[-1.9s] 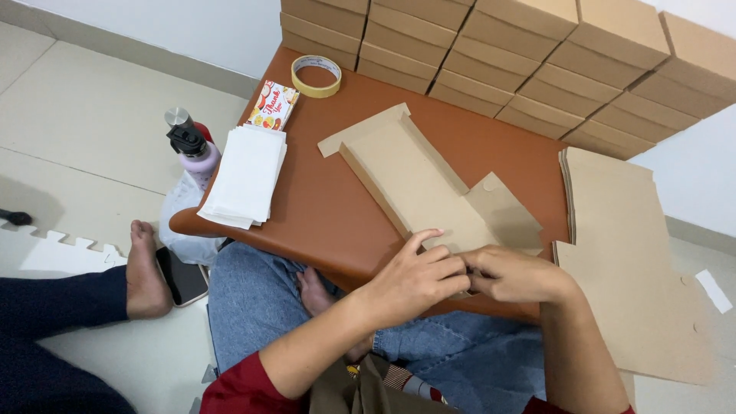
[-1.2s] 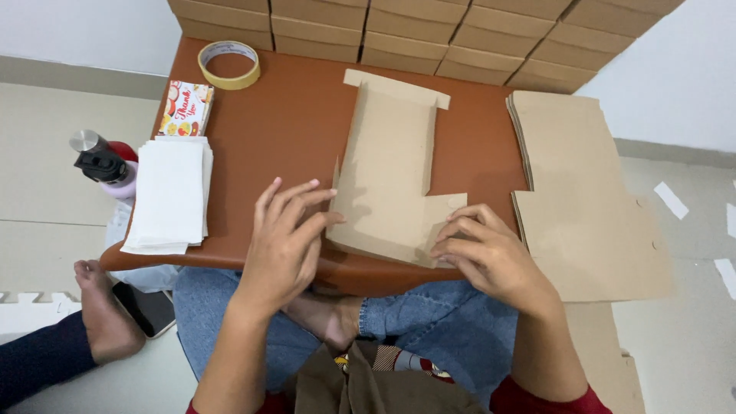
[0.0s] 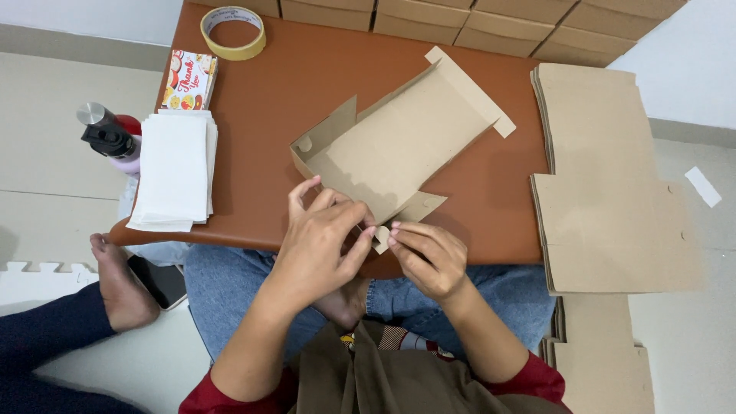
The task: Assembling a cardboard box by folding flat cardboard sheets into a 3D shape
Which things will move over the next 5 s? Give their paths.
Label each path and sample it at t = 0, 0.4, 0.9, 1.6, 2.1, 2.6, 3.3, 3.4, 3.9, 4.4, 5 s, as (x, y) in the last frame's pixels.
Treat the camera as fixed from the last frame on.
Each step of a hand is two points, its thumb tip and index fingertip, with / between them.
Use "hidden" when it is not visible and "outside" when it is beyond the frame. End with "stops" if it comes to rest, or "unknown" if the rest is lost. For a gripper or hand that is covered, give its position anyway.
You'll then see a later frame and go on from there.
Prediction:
left hand: (370, 235)/(372, 233) (367, 230)/(368, 230) (374, 229)/(369, 232) (369, 238)/(365, 238) (366, 214)/(366, 192) (373, 217)/(371, 219) (380, 214)/(372, 228) (379, 216)/(370, 231) (378, 220)/(372, 234) (378, 218)/(370, 232) (380, 222)/(370, 213)
right hand: (389, 235)/(389, 250) (383, 237)/(386, 251) (383, 234)/(382, 246) (377, 229)/(385, 229) (436, 200)/(433, 175) (431, 197)/(428, 196) (397, 199)/(400, 203) (398, 202)/(399, 206) (390, 204)/(394, 206) (386, 206)/(388, 213) (389, 196)/(386, 205)

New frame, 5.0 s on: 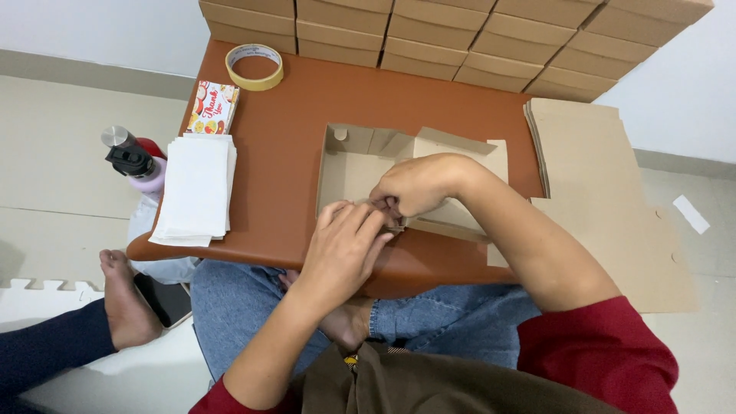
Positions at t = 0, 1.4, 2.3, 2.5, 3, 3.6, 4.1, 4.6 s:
brown cardboard box: (405, 178) (402, 160) (398, 164) (399, 169) (402, 167) (403, 164) (395, 167) (392, 172)
left hand: (391, 236)/(382, 228) (431, 259)/(438, 243) (395, 209)/(397, 208) (414, 213)/(413, 215) (416, 208)/(411, 202) (419, 210)/(415, 197) (411, 236)/(406, 211) (406, 229)/(414, 208)
right hand: (399, 213)/(395, 222) (428, 253)/(415, 230) (437, 233)/(434, 231) (415, 237)/(415, 231) (418, 226)/(419, 236) (425, 215)/(424, 227) (430, 224)/(436, 216) (429, 227)/(429, 220)

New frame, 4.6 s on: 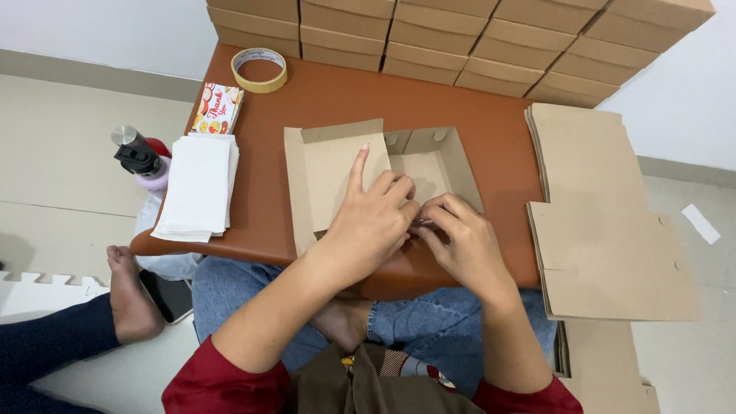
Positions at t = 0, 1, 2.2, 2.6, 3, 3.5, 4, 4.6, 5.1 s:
brown cardboard box: (386, 175) (386, 180) (386, 178) (389, 183) (393, 185) (392, 184) (397, 183) (409, 178) (403, 206)
left hand: (400, 231)/(407, 210) (402, 226)/(406, 211) (330, 248)/(332, 241) (325, 235)/(334, 231) (334, 233)/(337, 230) (336, 230)/(339, 229) (347, 232)/(345, 236) (364, 254)/(380, 237) (334, 244)/(315, 175)
right hand: (422, 229)/(421, 223) (418, 232)/(416, 230) (360, 239)/(355, 241) (353, 244)/(351, 253) (354, 252)/(354, 263) (353, 250)/(357, 261) (355, 254)/(357, 261) (383, 244)/(380, 239) (452, 264)/(449, 278)

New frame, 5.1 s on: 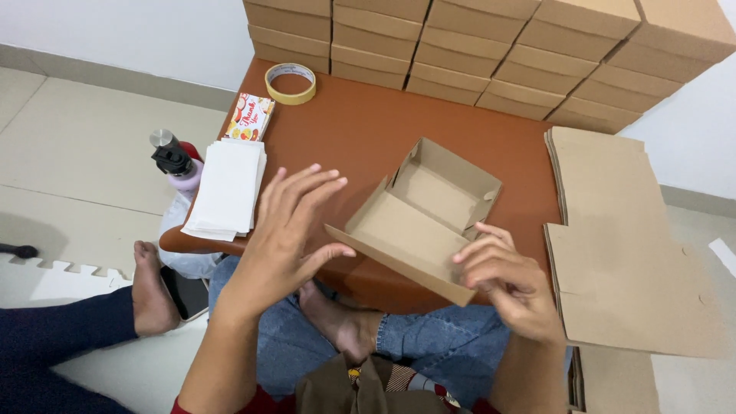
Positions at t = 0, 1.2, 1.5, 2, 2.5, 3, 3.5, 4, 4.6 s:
brown cardboard box: (423, 219) (452, 206) (446, 198) (456, 199) (457, 199) (458, 201) (450, 198) (447, 195) (448, 188)
left hand: (355, 250)/(342, 183) (455, 265)/(460, 268) (451, 261)/(445, 270) (451, 266)/(447, 267) (450, 273)/(447, 275) (453, 275)/(449, 273) (456, 282)/(449, 279) (461, 269)/(466, 262) (464, 252)/(458, 250)
right hand: (469, 278)/(465, 292) (478, 266)/(485, 262) (477, 252)/(485, 249) (466, 256)/(463, 246) (468, 263)/(459, 252) (461, 275)/(454, 259) (484, 270)/(452, 269) (476, 261)/(457, 253) (470, 268)/(469, 253)

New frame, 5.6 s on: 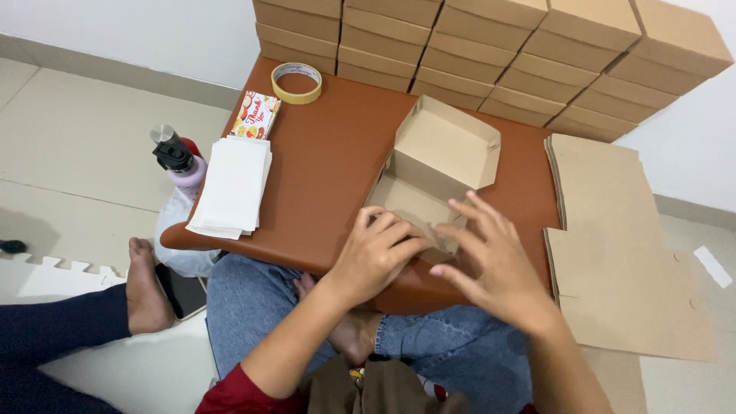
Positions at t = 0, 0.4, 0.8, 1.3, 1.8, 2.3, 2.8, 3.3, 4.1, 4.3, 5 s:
brown cardboard box: (432, 184) (429, 174) (429, 174) (429, 174) (429, 174) (429, 174) (429, 174) (425, 170) (432, 208) (431, 205) (423, 211)
white paper napkin: (232, 186) (232, 186) (232, 186) (221, 197) (422, 199) (415, 208) (420, 196) (420, 196) hidden hidden hidden
left hand: (421, 247)/(426, 247) (381, 250)/(386, 234) (227, 247)/(213, 214) (224, 223)/(210, 177) (382, 189)/(389, 160) (391, 186)/(401, 189) (407, 117)/(379, 104) (386, 133)/(387, 135) (377, 185)/(392, 167) (371, 220)/(389, 178) (382, 247)/(387, 231)
right hand: (434, 270)/(432, 233) (424, 254)/(432, 230) (253, 255)/(242, 236) (252, 210)/(240, 209) (470, 210)/(478, 202) (436, 202)/(433, 208) (512, 145)/(520, 147) (491, 155)/(491, 134) (482, 196)/(472, 175) (505, 223)/(495, 185) (451, 261)/(462, 225)

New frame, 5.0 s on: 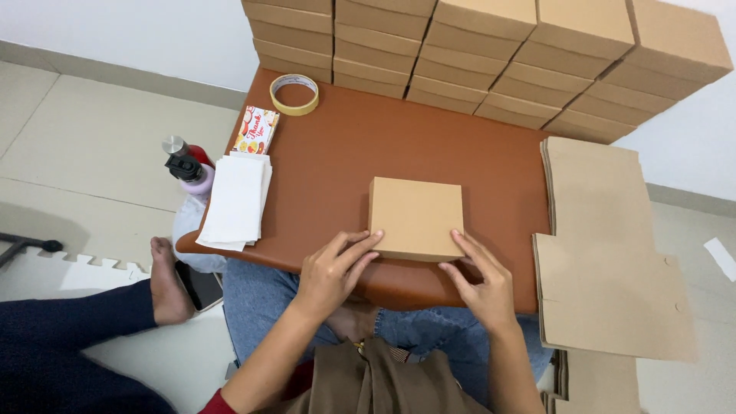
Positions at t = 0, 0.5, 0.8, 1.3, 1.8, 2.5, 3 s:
brown cardboard box: (416, 219) (403, 197) (356, 73) outside outside stops
left hand: (376, 254)/(380, 240) (362, 235)/(354, 202) (303, 108)/(290, 61) outside outside outside (352, 217)/(347, 192)
right hand: (441, 266)/(452, 233) (439, 243)/(443, 215) (404, 130)/(406, 92) outside outside outside (406, 240)/(414, 200)

